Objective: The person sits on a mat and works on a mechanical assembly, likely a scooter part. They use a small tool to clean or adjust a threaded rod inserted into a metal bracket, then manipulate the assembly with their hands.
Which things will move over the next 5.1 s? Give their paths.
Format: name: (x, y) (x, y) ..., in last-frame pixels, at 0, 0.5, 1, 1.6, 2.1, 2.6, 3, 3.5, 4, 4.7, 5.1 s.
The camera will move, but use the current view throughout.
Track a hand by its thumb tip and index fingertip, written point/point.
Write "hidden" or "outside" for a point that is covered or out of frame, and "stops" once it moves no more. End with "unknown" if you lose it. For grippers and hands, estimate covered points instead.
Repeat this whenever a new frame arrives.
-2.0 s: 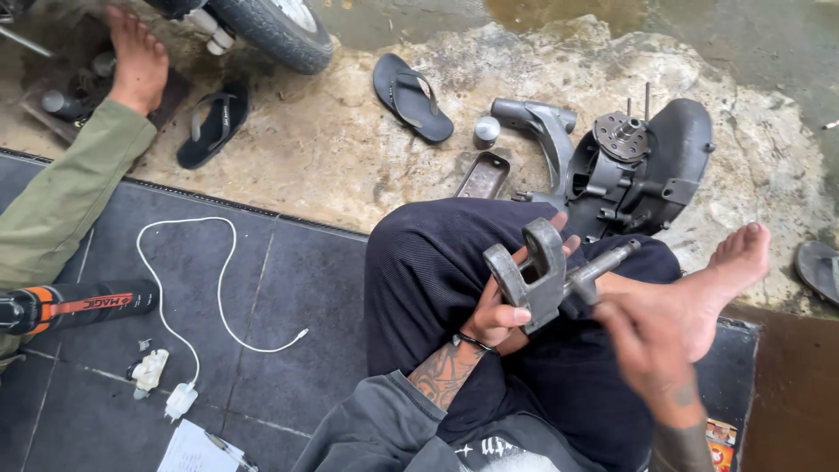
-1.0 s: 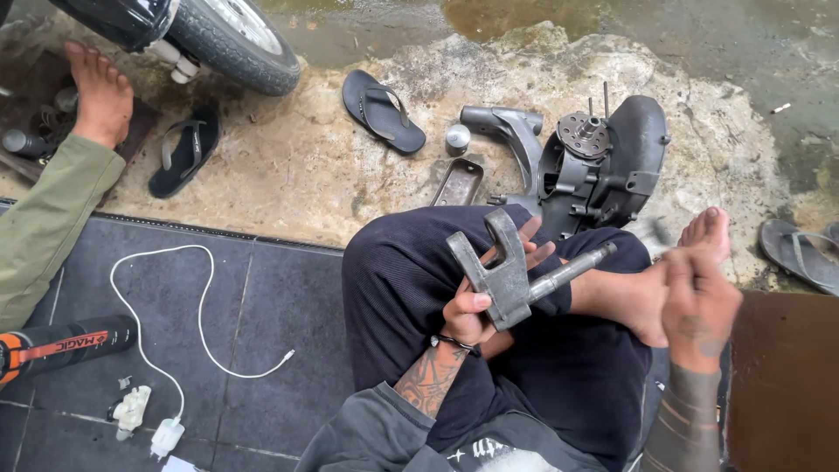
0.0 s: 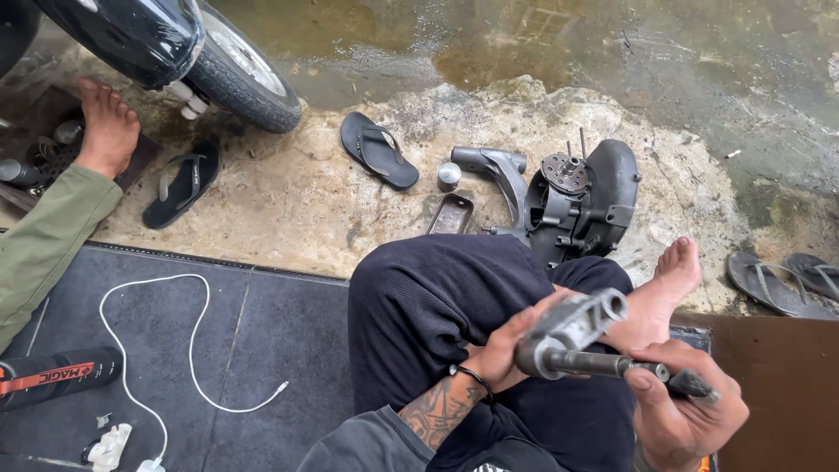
forked metal bracket with threaded shaft: (566, 344) (602, 373) (556, 373) (537, 356) (543, 359) (541, 357) (540, 353) (540, 349) (542, 344) stops
small brush with blue handle: (684, 385) (746, 337) (691, 331) (643, 304) (623, 324) (629, 313) (651, 302) (649, 316) (667, 292) (642, 303) (632, 287)
left hand: (535, 310)/(584, 301) (588, 416)/(607, 355) (542, 378)/(573, 348) (523, 354)/(557, 327) (530, 355)/(557, 333) (529, 353)/(558, 329) (528, 351)/(554, 327) (528, 347)/(554, 323) stops
right hand: (634, 372)/(641, 352) (697, 333)/(701, 338) (700, 338)/(686, 316) (650, 303)/(646, 305) (621, 325)/(619, 329) (628, 317)/(632, 318) (653, 305)/(650, 301) (645, 321)/(653, 316) (662, 293)/(668, 294) (640, 305)/(641, 304) (640, 296)/(639, 293)

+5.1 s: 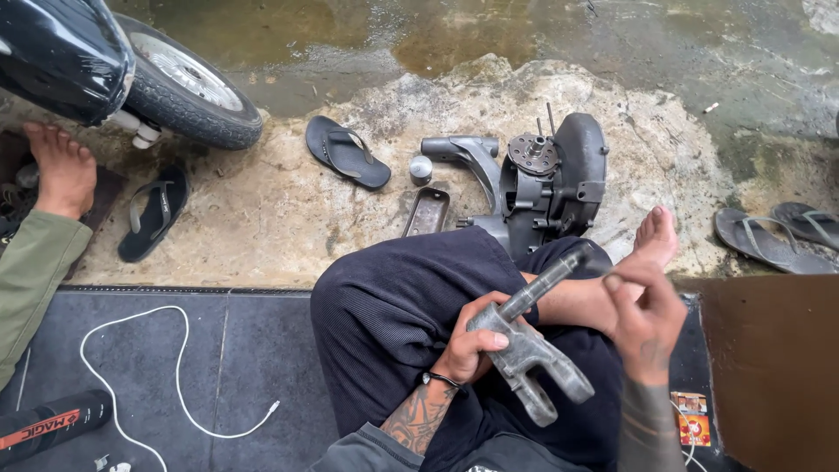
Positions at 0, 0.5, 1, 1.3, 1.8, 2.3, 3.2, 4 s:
forked metal bracket with threaded shaft: (515, 338) (515, 339) (514, 335) (512, 336) (516, 338) (516, 341) (510, 342) (492, 347)
small brush with blue handle: (604, 270) (596, 281) (638, 257) (642, 261) (618, 267) (588, 298) (561, 305) (569, 371)
left hand: (502, 341)/(524, 312) (505, 343)/(522, 313) (500, 340)/(518, 309) (498, 340)/(517, 309) (505, 341)/(520, 311) (506, 343)/(520, 314) (503, 334)/(519, 315) (480, 322)/(493, 310)
right hand: (613, 279)/(612, 276) (594, 290)/(601, 282) (640, 270)/(644, 263) (645, 273)/(645, 268) (619, 272)/(624, 267) (583, 301)/(574, 291) (569, 310)/(564, 303) (573, 369)/(567, 378)

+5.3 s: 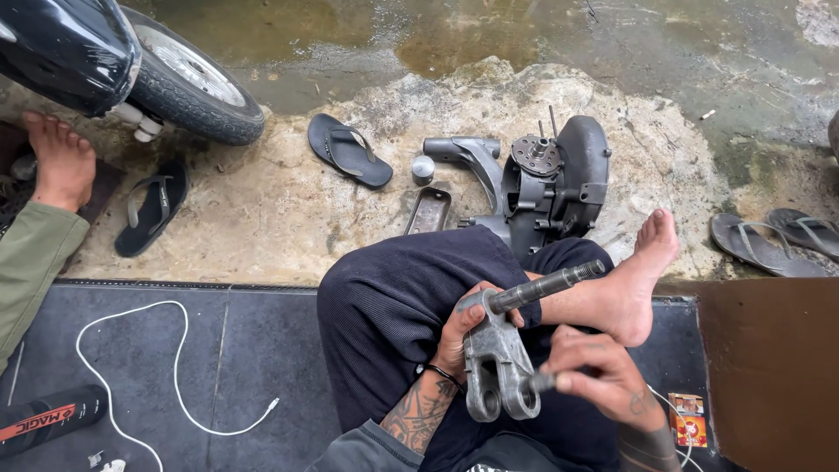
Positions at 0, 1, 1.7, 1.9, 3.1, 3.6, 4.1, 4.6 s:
forked metal bracket with threaded shaft: (494, 336) (485, 341) (476, 345) (476, 345) (475, 343) (479, 347) (494, 329) (504, 342)
small brush with blue handle: (551, 382) (531, 362) (522, 376) (517, 396) (526, 337) (523, 366) (535, 351) (561, 401)
left hand: (482, 307)/(504, 304) (470, 298)/(506, 304) (459, 293)/(500, 305) (460, 293)/(502, 305) (459, 291)/(499, 303) (464, 299)/(504, 304) (484, 300)/(503, 289) (495, 328)/(504, 305)
right hand: (556, 382)/(542, 377) (535, 371)/(523, 363) (527, 375)/(521, 375) (524, 400)/(515, 399) (535, 344)/(530, 332) (526, 372)/(517, 367) (544, 361)/(537, 351) (575, 403)/(558, 404)

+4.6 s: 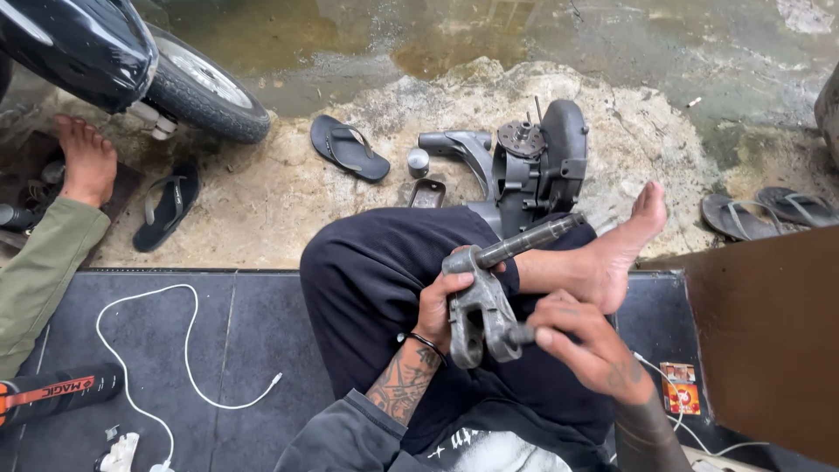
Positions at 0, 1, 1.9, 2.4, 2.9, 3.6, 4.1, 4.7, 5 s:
forked metal bracket with threaded shaft: (480, 291) (438, 367) (459, 316) (466, 257) (458, 262) (458, 259) (452, 254) (451, 262) (451, 261)
small brush with blue handle: (528, 334) (486, 389) (490, 316) (495, 253) (477, 248) (480, 247) (482, 240) (473, 246) (465, 251)
left hand: (471, 277)/(480, 258) (413, 330)/(446, 322) (448, 281)/(468, 278) (450, 239)/(476, 241) (449, 234)/(469, 239) (445, 236)/(469, 250) (441, 233)/(462, 244) (439, 240)/(462, 248) (437, 239)/(462, 248)
right hand: (539, 332)/(528, 340) (495, 394)/(500, 389) (496, 325)/(505, 316) (493, 248)/(504, 245) (477, 257)/(485, 254) (476, 249)/(487, 248) (475, 239)/(489, 244) (465, 248)/(477, 251) (464, 251)/(479, 257)

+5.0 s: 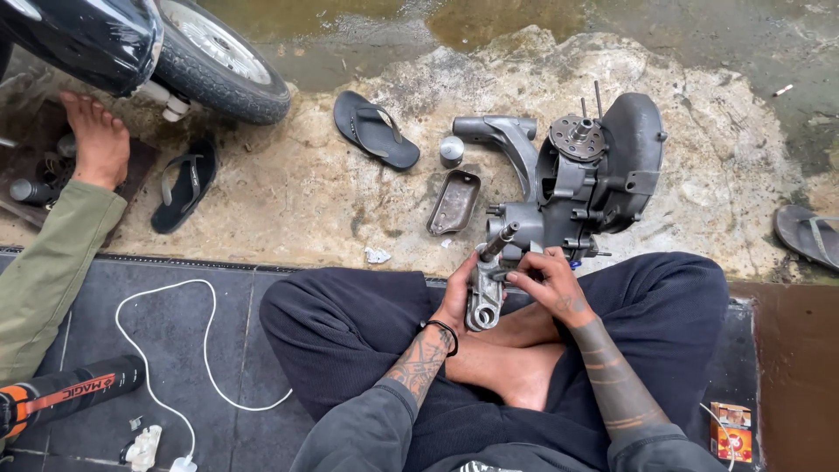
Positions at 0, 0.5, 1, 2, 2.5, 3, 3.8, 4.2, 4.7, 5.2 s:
small brush with blue handle: (509, 274) (507, 275) (511, 273) (519, 262) (522, 252) (520, 250) (516, 253) (504, 267) stops
left hand: (474, 251)/(501, 261) (475, 251)/(504, 260) (477, 251)/(506, 260) (476, 252)/(500, 261) (474, 249)/(499, 266) (475, 250)/(497, 263) (474, 248)/(497, 257) (475, 246)/(501, 249) (475, 247)/(500, 247) (467, 247)/(488, 246)
right hand: (508, 275)/(523, 282) (506, 277)/(521, 279) (512, 276)/(524, 278) (515, 263)/(529, 270) (517, 254)/(534, 262) (515, 254)/(529, 265) (512, 254)/(526, 263) (498, 269)/(515, 271) (497, 270)/(512, 269) (494, 268)/(500, 270)

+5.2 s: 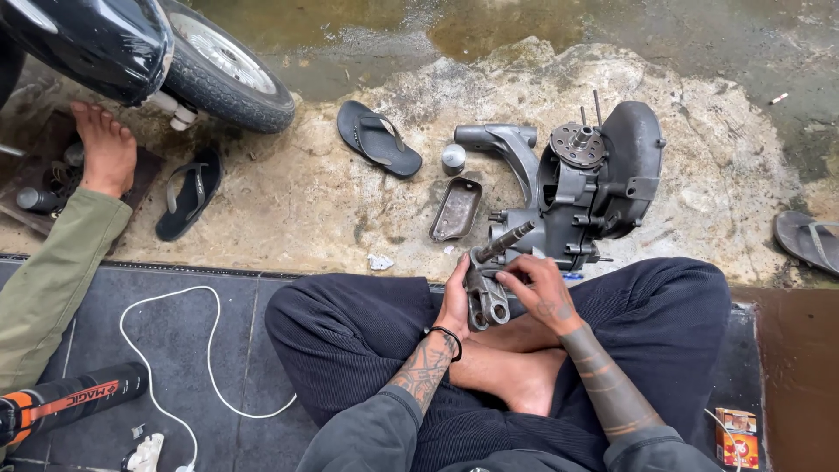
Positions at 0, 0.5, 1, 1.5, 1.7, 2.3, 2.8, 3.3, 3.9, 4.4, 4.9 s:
forked metal bracket with threaded shaft: (484, 275) (484, 276) (482, 276) (481, 275) (481, 273) (482, 289) (473, 333) (475, 362) (472, 402) (489, 391) (521, 331)
small brush with blue handle: (501, 273) (498, 276) (500, 282) (503, 285) (503, 283) (499, 328) (499, 405) outside outside (575, 334) (572, 326)
left hand: (469, 253)/(489, 252) (475, 252)/(488, 253) (466, 253)/(487, 252) (466, 252)/(488, 254) (465, 250)/(489, 256) (468, 264)/(493, 261) (448, 305)/(484, 311) (439, 340)/(425, 299) (437, 366)/(504, 382) (462, 346)/(513, 396) (501, 288)/(549, 337)
right hand: (496, 274)/(501, 276) (496, 276)/(496, 281) (498, 281)/(501, 292) (498, 285)/(515, 302) (500, 283)/(516, 299) (493, 330)/(511, 337) (490, 412)/(511, 403) outside outside (572, 367)/(613, 333) (572, 344)/(596, 337)

